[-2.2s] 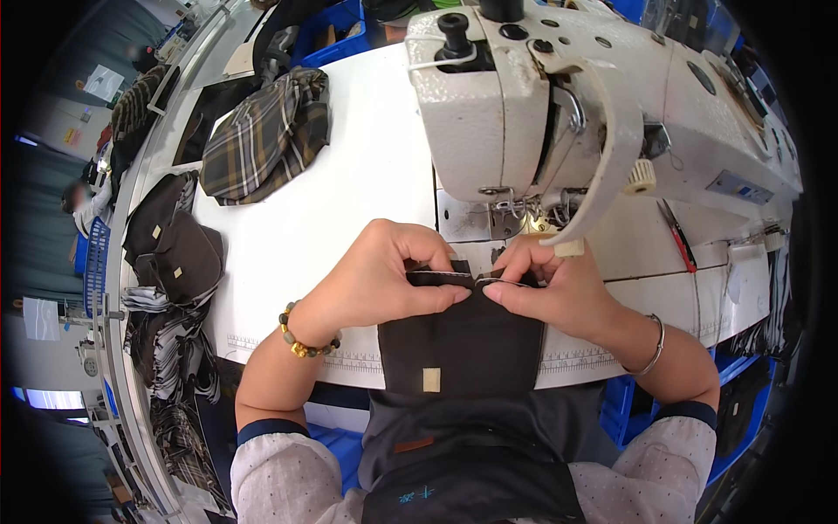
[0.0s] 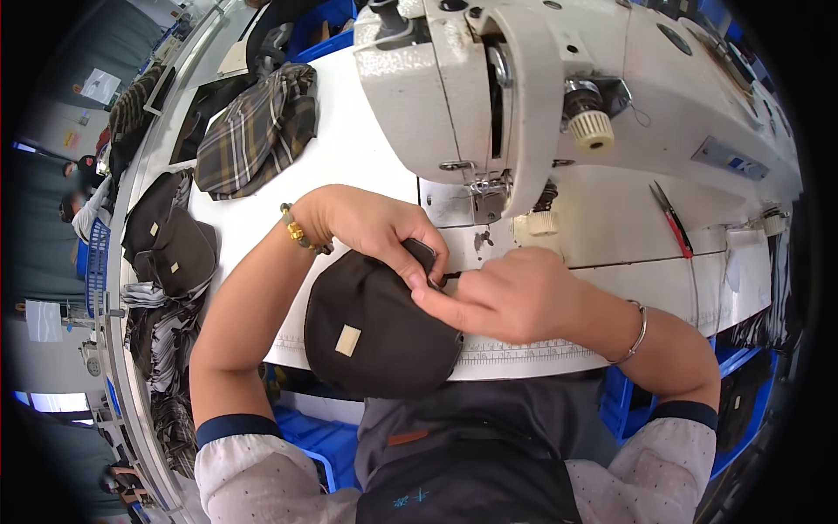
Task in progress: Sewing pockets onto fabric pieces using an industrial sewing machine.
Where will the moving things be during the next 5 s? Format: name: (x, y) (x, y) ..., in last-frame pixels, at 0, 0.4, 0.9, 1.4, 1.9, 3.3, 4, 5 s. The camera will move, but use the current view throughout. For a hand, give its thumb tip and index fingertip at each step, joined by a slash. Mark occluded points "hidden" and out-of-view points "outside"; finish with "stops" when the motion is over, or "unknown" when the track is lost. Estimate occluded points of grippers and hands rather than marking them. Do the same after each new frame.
dark brown pocket panel with sticker: (382, 321) (387, 315) (366, 235) (372, 218) (375, 215) (385, 203) (385, 201) (385, 192)
left hand: (426, 295)/(428, 289) (434, 283)/(422, 256) (442, 231)/(452, 209) (462, 204)/(448, 204) (463, 199)/(450, 199) (448, 259)/(468, 242) (445, 247)/(459, 233) (435, 246)/(457, 227)
right hand: (472, 292)/(450, 281) (471, 300)/(466, 294) (489, 254)/(475, 238) (495, 238)/(481, 218) (505, 235)/(489, 213) (517, 258)/(517, 256) (507, 258)/(509, 256) (489, 275)/(462, 241)

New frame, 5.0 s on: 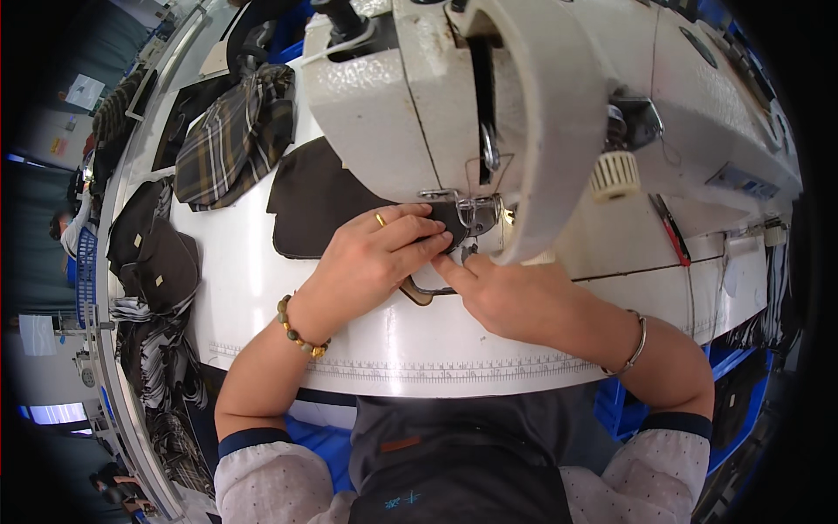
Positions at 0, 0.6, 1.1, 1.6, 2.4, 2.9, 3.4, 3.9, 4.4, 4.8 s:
dark brown pocket panel with sticker: (364, 203) (363, 202) (365, 198) (354, 211) (392, 286) (395, 282) (397, 295) (396, 293) (390, 290) (388, 290)
left hand: (418, 258)/(440, 238) (421, 256)/(442, 237) (427, 266)/(448, 248) (433, 263)/(447, 231) (459, 323)/(454, 250) (431, 393)/(438, 364) (426, 396)/(424, 393) (424, 407)/(428, 407) (392, 393)/(388, 400) (401, 391)/(394, 397)
right hand: (476, 286)/(446, 252) (484, 280)/(461, 244) (496, 282)/(466, 244) (497, 255)/(471, 225) (498, 248)/(489, 238) (518, 318)/(507, 304) (482, 394)/(473, 392) (475, 398)/(473, 398) (463, 395)/(457, 396) (464, 391)/(464, 402)

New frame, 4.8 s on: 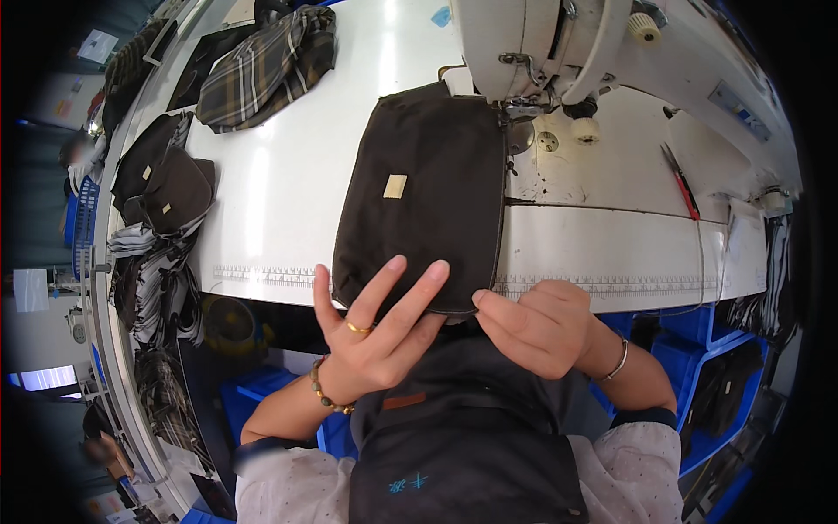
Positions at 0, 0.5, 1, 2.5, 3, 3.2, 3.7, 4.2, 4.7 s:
dark brown pocket panel with sticker: (424, 200) (425, 203) (423, 202) (427, 210) (433, 169) (434, 142) (430, 118) (432, 123) (424, 108)
left hand: (427, 313)/(418, 320) (402, 314)/(391, 321) (409, 314)/(410, 313) (480, 292)/(499, 247) (478, 246)/(506, 208) (476, 216)/(506, 183) (467, 187)/(490, 163) (465, 220)/(484, 198) (475, 182)/(486, 162)
right hand: (496, 311)/(497, 320) (500, 320)/(493, 314) (496, 319)/(491, 318) (499, 324)/(500, 318) (510, 279)/(512, 275) (511, 242)/(513, 238) (510, 207)/(499, 193) (528, 217)/(502, 199) (517, 177)/(506, 166)

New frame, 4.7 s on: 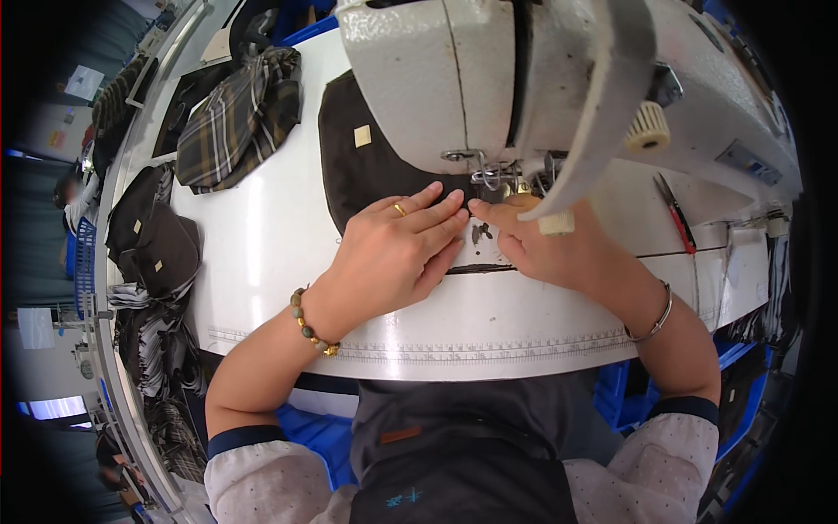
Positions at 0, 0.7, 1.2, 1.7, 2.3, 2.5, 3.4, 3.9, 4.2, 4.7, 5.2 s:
dark brown pocket panel with sticker: (393, 164) (372, 194) (378, 235) (383, 243) (380, 224) (378, 236) (386, 303) (402, 309) (558, 332) (714, 436) (714, 436)
left hand: (451, 241)/(461, 218) (469, 247)/(467, 209) (496, 289)/(482, 233) (492, 292)/(494, 256) (479, 266)/(487, 245) (469, 292)/(482, 269) (478, 367)/(489, 359) (476, 379)/(492, 375) (451, 397)/(457, 391) (432, 339)/(440, 332) (407, 336)/(411, 320)
right hand: (496, 229)/(484, 218) (523, 219)/(530, 220) (517, 222)/(526, 222) (497, 234)/(490, 225) (510, 234)/(522, 235) (512, 248)/(513, 245) (495, 298)/(490, 255) (480, 306)/(479, 269) (626, 353)/(640, 327) (686, 454)/(706, 450) (693, 405)/(707, 387)

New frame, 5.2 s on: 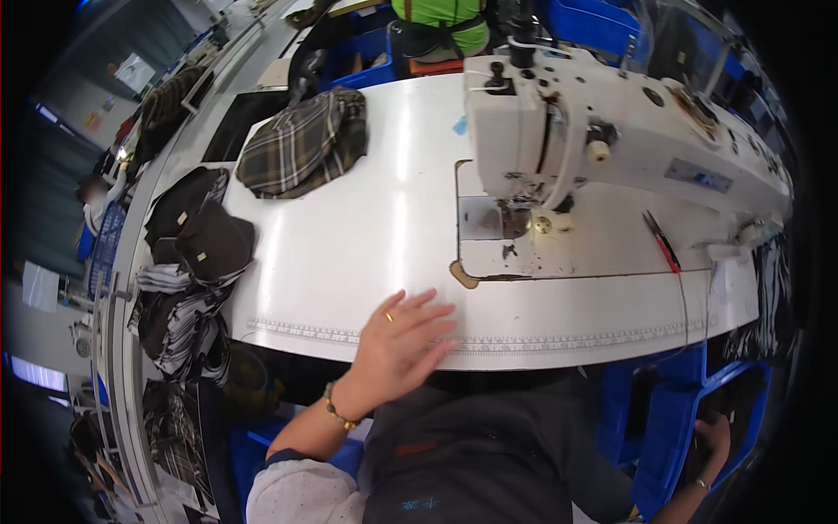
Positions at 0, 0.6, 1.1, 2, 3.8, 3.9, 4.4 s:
dark brown pocket panel with sticker: (213, 244) (213, 244) (213, 244) (213, 244) (416, 331) stops
plaid fabric piece: (304, 144) (297, 146) (367, 217) (408, 282) (439, 314) stops
plaid fabric piece: hidden hidden (305, 162) (290, 146) (308, 142) stops
left hand: (439, 336)/(445, 320) (287, 148)/(286, 152) (406, 275)/(408, 267) (313, 143)/(301, 144) (457, 277)/(428, 244) (460, 280)/(430, 241) (441, 275)/(432, 260)
right hand: (695, 424)/(707, 408) (559, 328)/(552, 305) (472, 268)/(454, 262) (475, 291)/(486, 264) (473, 267)/(488, 278) (473, 266)/(488, 278) (470, 280)/(489, 284)

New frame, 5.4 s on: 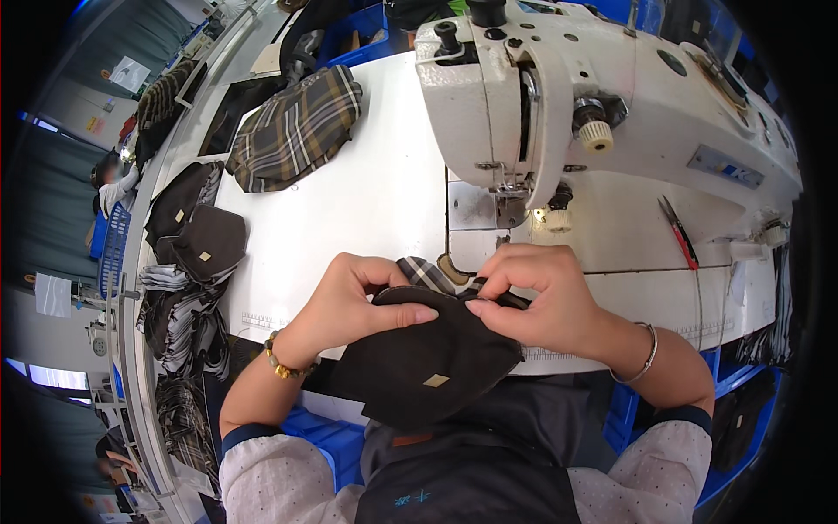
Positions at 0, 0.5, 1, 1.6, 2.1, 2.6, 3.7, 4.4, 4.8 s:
dark brown pocket panel with sticker: (427, 354) (447, 355) (449, 356) (449, 359) (449, 361) (406, 308) (405, 329) (373, 319) (390, 246)
plaid fabric piece: (439, 327) (451, 339) (449, 340) (452, 344) (438, 327) (424, 310) (420, 325) (384, 324) (396, 265)
left hand: (429, 311)/(411, 308) (458, 298)/(448, 286) (463, 299)/(456, 286) (467, 299)/(466, 286) (474, 297)/(469, 286) (408, 209)/(405, 209) (434, 239)/(428, 239) (427, 247)/(417, 245) (476, 205)/(475, 187)
right hand: (477, 309)/(495, 299) (492, 288)/(512, 282) (494, 294)/(517, 290) (491, 289)/(506, 283) (488, 296)/(500, 291) (497, 275)/(518, 279) (493, 281)/(492, 277) (475, 308)/(450, 294) (493, 274)/(484, 262)

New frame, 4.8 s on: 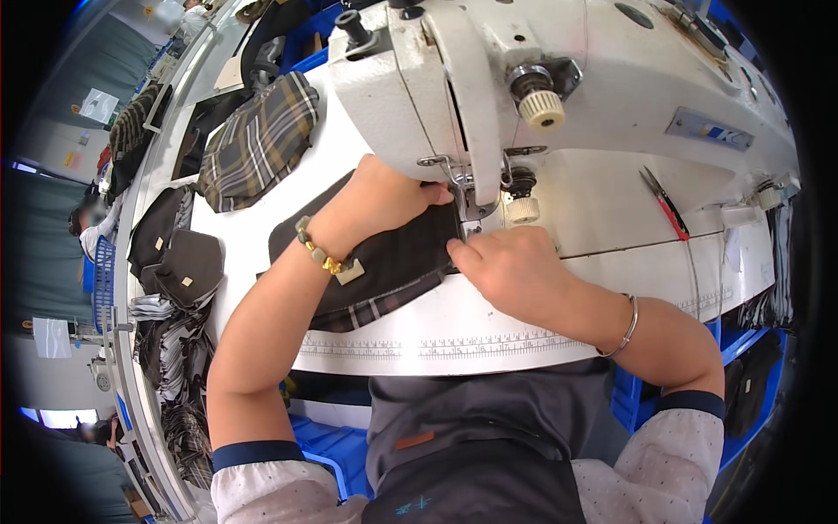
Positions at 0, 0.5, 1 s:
dark brown pocket panel with sticker: (364, 249) (372, 228) (366, 226)
plaid fabric piece: (369, 269) (376, 247) (372, 236)
left hand: (446, 196)/(444, 178) (445, 173)/(449, 166) (392, 258)/(433, 217)
right hand: (471, 266)/(460, 255) (492, 256)/(471, 224) (488, 260)/(476, 243)

